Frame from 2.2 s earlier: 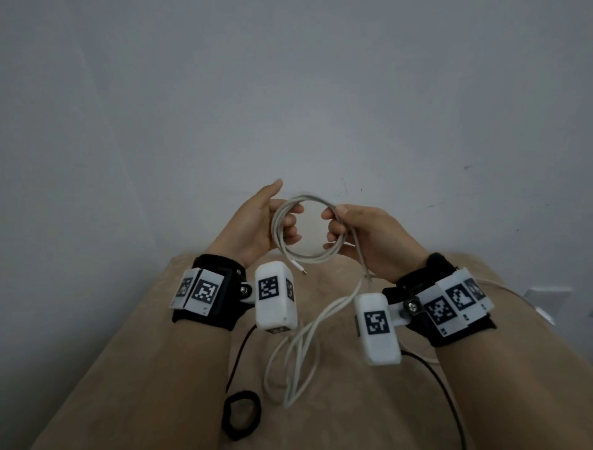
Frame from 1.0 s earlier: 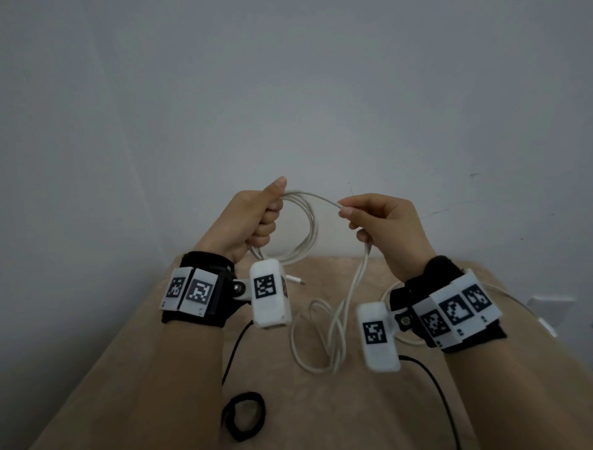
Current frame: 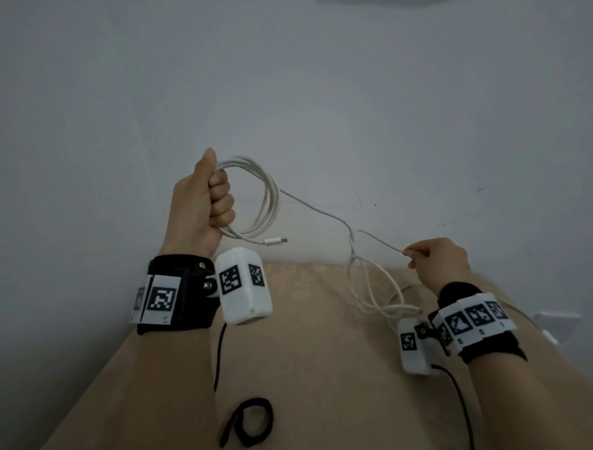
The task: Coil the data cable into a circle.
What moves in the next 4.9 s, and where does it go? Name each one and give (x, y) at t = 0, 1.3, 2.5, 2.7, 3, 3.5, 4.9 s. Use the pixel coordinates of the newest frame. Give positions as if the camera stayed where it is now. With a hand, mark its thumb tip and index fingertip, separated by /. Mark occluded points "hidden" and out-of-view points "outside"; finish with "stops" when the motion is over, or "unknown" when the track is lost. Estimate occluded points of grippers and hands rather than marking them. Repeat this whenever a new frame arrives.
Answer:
white data cable: (276, 202) (319, 209) (332, 235) (336, 235) (343, 238) (345, 246) (341, 287)
left hand: (211, 148)/(207, 182) (265, 160)/(261, 192) (289, 181)/(315, 185) (295, 180)/(326, 179) (296, 174)/(339, 174) (303, 167)/(344, 179) (342, 208)/(331, 239)
right hand: (412, 251)/(404, 253) (348, 220)/(329, 217) (387, 189)/(342, 190) (384, 192)/(346, 190) (388, 192)/(352, 189) (382, 193)/(354, 196) (347, 210)/(331, 235)

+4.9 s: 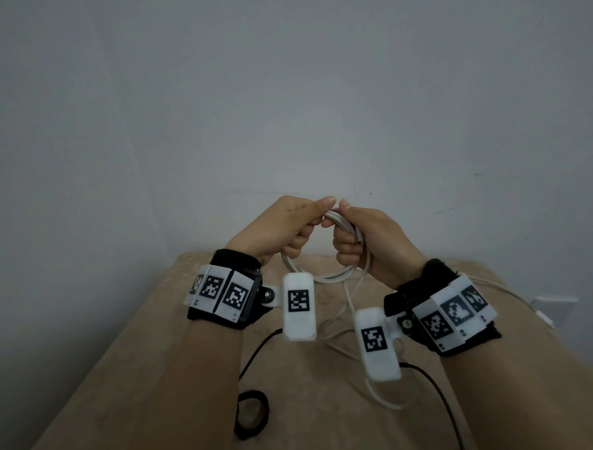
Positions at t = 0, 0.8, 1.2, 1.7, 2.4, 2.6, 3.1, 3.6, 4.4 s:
white data cable: (335, 276) (328, 233) (329, 247) (335, 291) (298, 230) (296, 229) (293, 229) (269, 220) (289, 228)
left hand: (335, 196)/(324, 228) (286, 171)/(276, 198) (292, 189)/(293, 212) (328, 228)/(312, 273) (248, 185)/(253, 212) (243, 190)/(248, 212) (248, 195)/(246, 210) (218, 201)/(214, 209) (249, 175)/(237, 204)
right hand: (340, 198)/(324, 224) (332, 209)/(316, 216) (332, 218)/(323, 231) (312, 250)/(312, 272) (357, 219)/(370, 233) (374, 216)/(373, 214) (395, 213)/(398, 187) (434, 235)/(420, 223) (356, 228)/(355, 249)

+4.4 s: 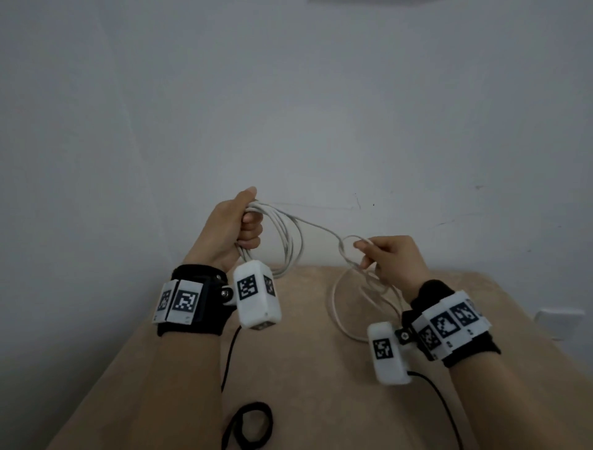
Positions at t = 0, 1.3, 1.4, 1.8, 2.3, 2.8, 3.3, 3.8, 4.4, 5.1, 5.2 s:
white data cable: (293, 239) (330, 242) (338, 255) (342, 251) (346, 275) (348, 275) (306, 236) (303, 235) (290, 227) (299, 231) (308, 232)
left hand: (254, 188)/(243, 217) (287, 198)/(283, 216) (295, 201)/(295, 219) (293, 194)/(297, 222) (315, 211)/(315, 236) (328, 211)/(312, 233) (267, 189)/(257, 212) (263, 192)/(254, 214) (243, 186)/(240, 210) (254, 192)/(249, 215) (267, 189)/(256, 213)
right hand: (359, 239)/(358, 261) (337, 218)/(325, 225) (322, 233)/(320, 233) (337, 229)/(340, 206) (354, 218)/(342, 206) (330, 242)/(329, 218) (362, 240)/(365, 238) (378, 235)/(376, 229) (364, 252)/(362, 236) (382, 229)/(376, 225) (385, 229)/(377, 228)

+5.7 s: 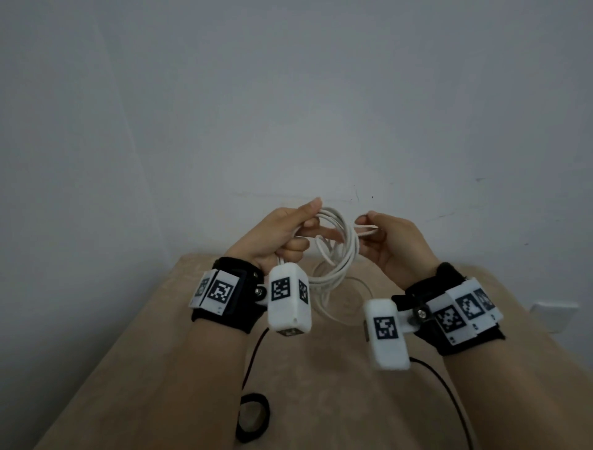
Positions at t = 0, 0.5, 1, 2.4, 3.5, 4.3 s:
white data cable: (345, 252) (297, 213) (283, 211) (341, 252) (342, 271) (331, 273)
right hand: (369, 212)/(360, 223) (402, 189)/(389, 197) (388, 218)/(377, 219) (340, 202)/(334, 216) (344, 204)/(329, 221) (339, 212)/(334, 228)

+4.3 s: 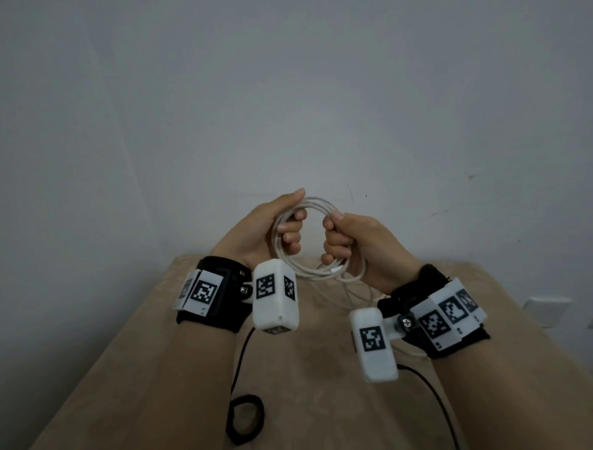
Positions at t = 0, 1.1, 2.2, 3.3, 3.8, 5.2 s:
white data cable: (324, 273) (315, 217) (330, 284) (333, 286) (286, 229) (330, 236)
left hand: (306, 189)/(299, 216) (260, 168)/(255, 197) (327, 215)/(307, 239) (328, 229)/(305, 250) (247, 182)/(240, 207) (292, 172)/(278, 202)
right hand: (332, 211)/(327, 227) (335, 216)/(317, 201) (321, 231)/(323, 248) (313, 243)/(307, 246) (394, 204)/(377, 211) (335, 205)/(325, 205)

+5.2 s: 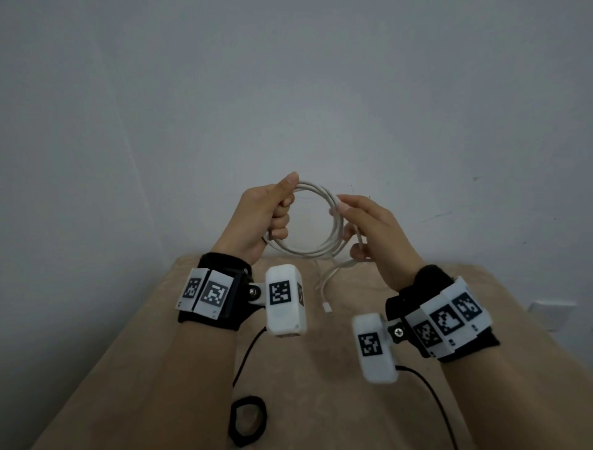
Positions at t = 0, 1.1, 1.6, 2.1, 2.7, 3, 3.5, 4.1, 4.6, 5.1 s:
white data cable: (334, 237) (330, 281) (310, 214) (261, 202) (309, 212) (319, 242) (268, 231) (300, 242) (322, 242) (309, 211)
left hand: (296, 173)/(281, 202) (338, 206)/(323, 235) (263, 166)/(252, 195) (196, 155)/(193, 189) (262, 163)/(249, 193) (295, 203)/(272, 224) (231, 189)/(214, 215) (287, 202)/(267, 217) (292, 194)/(267, 215) (259, 160)/(251, 189)
right hand: (339, 206)/(329, 206) (330, 216)/(329, 236) (352, 229)/(342, 229) (431, 259)/(412, 259) (334, 254)/(338, 239) (346, 223)/(349, 232) (419, 225)/(434, 234) (302, 237)/(301, 208) (351, 204)/(336, 213) (345, 211)/(332, 217)

